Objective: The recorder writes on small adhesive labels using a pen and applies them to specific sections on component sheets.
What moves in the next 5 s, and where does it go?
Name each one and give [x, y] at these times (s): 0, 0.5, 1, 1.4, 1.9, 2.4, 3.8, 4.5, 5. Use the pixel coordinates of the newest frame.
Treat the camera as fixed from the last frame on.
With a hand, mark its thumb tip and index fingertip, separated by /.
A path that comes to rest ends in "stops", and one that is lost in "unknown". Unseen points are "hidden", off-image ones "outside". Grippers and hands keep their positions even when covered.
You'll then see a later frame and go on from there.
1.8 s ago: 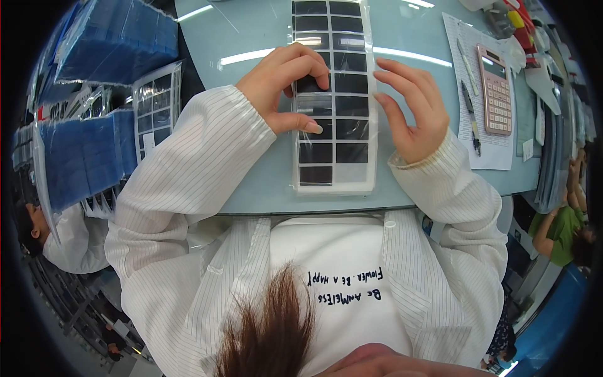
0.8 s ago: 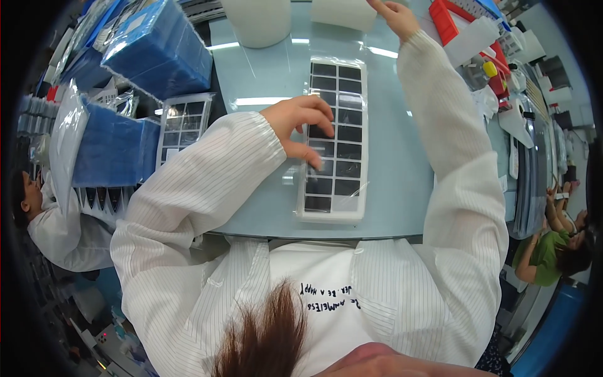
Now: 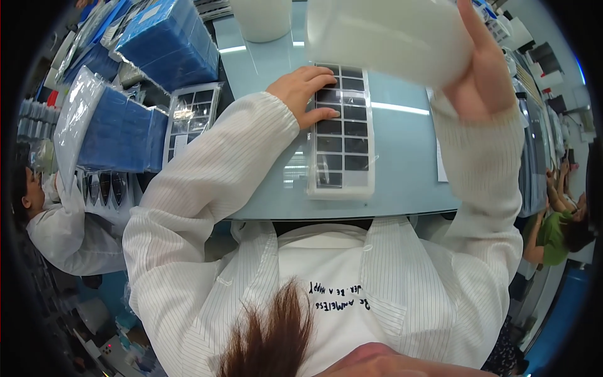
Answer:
smaller roll of clear film: [388, 36] [358, 224] [349, 226] [347, 251] [336, 251] [328, 240] [325, 241] [333, 243] [334, 242]
slim white craft knife: [442, 102] [442, 102] [442, 102] [442, 102] [442, 102] [442, 102] [442, 102] [442, 102] [441, 85]
left hand: [331, 112]/[331, 81] [324, 105]/[324, 76] [323, 97]/[326, 70] [319, 98]/[319, 66] [311, 99]/[308, 70] [300, 87]/[290, 52] [296, 259]/[295, 246] [316, 250]/[325, 243] [313, 232]/[331, 242]
right hand: [470, 0]/outside [404, 211]/[378, 190] [375, 244]/[372, 201] [379, 250]/[365, 225] [362, 244]/[348, 229] [349, 233]/[336, 221] [344, 246]/[331, 224] [448, 99]/[452, 92] [446, 112]/[445, 101]

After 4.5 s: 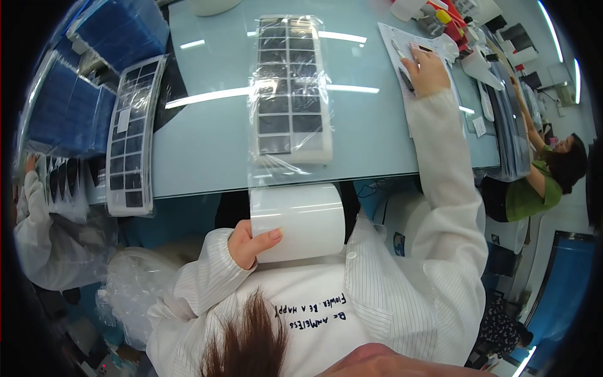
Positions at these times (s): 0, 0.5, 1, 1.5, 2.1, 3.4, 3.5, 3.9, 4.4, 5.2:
stack of white sheets with black rectangular components: [289, 87] [289, 87] [289, 87] [289, 87] [289, 87] [289, 87] [289, 87] [280, 85] [284, 91] [348, 76]
smaller roll of clear film: [297, 222] [296, 221] [293, 221] [297, 227] [170, 221] outside outside outside stops
slim white craft knife: [401, 53] [397, 35] [278, 182] [403, 135] [400, 104] stops
left hand: [276, 232]/[288, 225] [270, 210]/[295, 223] [273, 210]/[297, 218] [276, 234]/[295, 228] [117, 265]/[136, 229] outside outside [294, 28]/[283, 26] [312, 35]/[290, 30] [365, 29]/[338, 17]
right hand: [409, 57]/[413, 50] [406, 60]/[403, 50] [295, 188]/[294, 182] [409, 146]/[409, 125] [284, 163]/[287, 138] [299, 168]/[298, 141] [299, 167]/[298, 141] [303, 220]/[294, 199] [313, 148]/[287, 169] [362, 135]/[343, 144]

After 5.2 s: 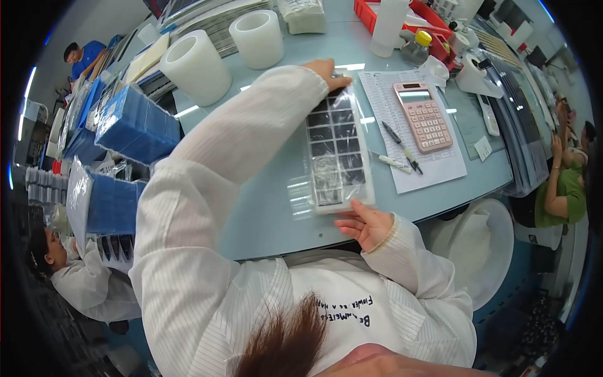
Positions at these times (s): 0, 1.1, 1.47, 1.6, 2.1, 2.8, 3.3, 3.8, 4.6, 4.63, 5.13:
larger roll of clear film: [197, 68] [226, 82] [234, 102] [230, 113] [230, 121] [233, 97] [234, 96] [231, 97] [235, 87] [236, 85] [248, 87]
left hand: [352, 82]/[328, 72] [210, 88]/[202, 75] [222, 132]/[212, 98] [217, 127]/[210, 108] [218, 151]/[213, 121] [236, 115]/[218, 88] [239, 124]/[228, 102] [257, 108]/[251, 93] [260, 170]/[264, 167] [263, 173]/[267, 170] [295, 256]/[294, 257]
right hand: [355, 199]/[342, 206] [311, 166]/[305, 136] [260, 127]/[269, 65] [257, 135]/[261, 74] [262, 104]/[283, 74] [274, 103]/[272, 60] [276, 103]/[271, 60] [275, 103]/[268, 61] [265, 60]/[268, 30] [266, 64]/[269, 38] [275, 86]/[274, 79]

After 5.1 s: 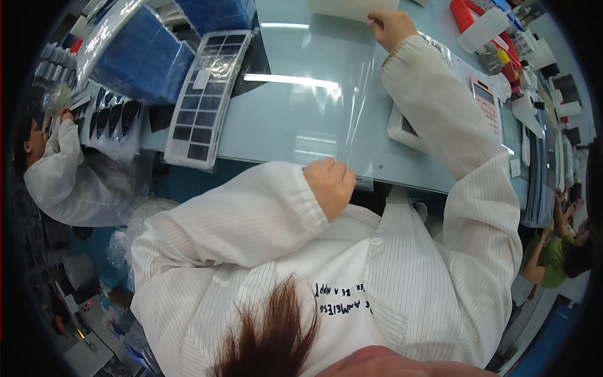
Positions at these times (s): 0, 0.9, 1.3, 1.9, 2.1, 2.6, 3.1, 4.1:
stack of white sheets with black rectangular components: [413, 108] [413, 108] [413, 108] [408, 92] [410, 96] [414, 74] [324, 105] [328, 110]
larger roll of clear film: [351, 8] outside outside outside outside hidden hidden hidden
left hand: [339, 187]/[340, 186] [320, 206]/[337, 189] [368, 101]/[381, 97] [415, 40]/[406, 36] [414, 45]/[407, 37] outside [255, 77]/[239, 90] [306, 138]/[309, 129]
right hand: [372, 23]/[371, 17] [441, 137]/[431, 128] [429, 155]/[411, 149] [428, 151]/[410, 147] [427, 143]/[408, 144] [457, 144]/[445, 145] [405, 114]/[401, 119] [371, 153]/[375, 139]

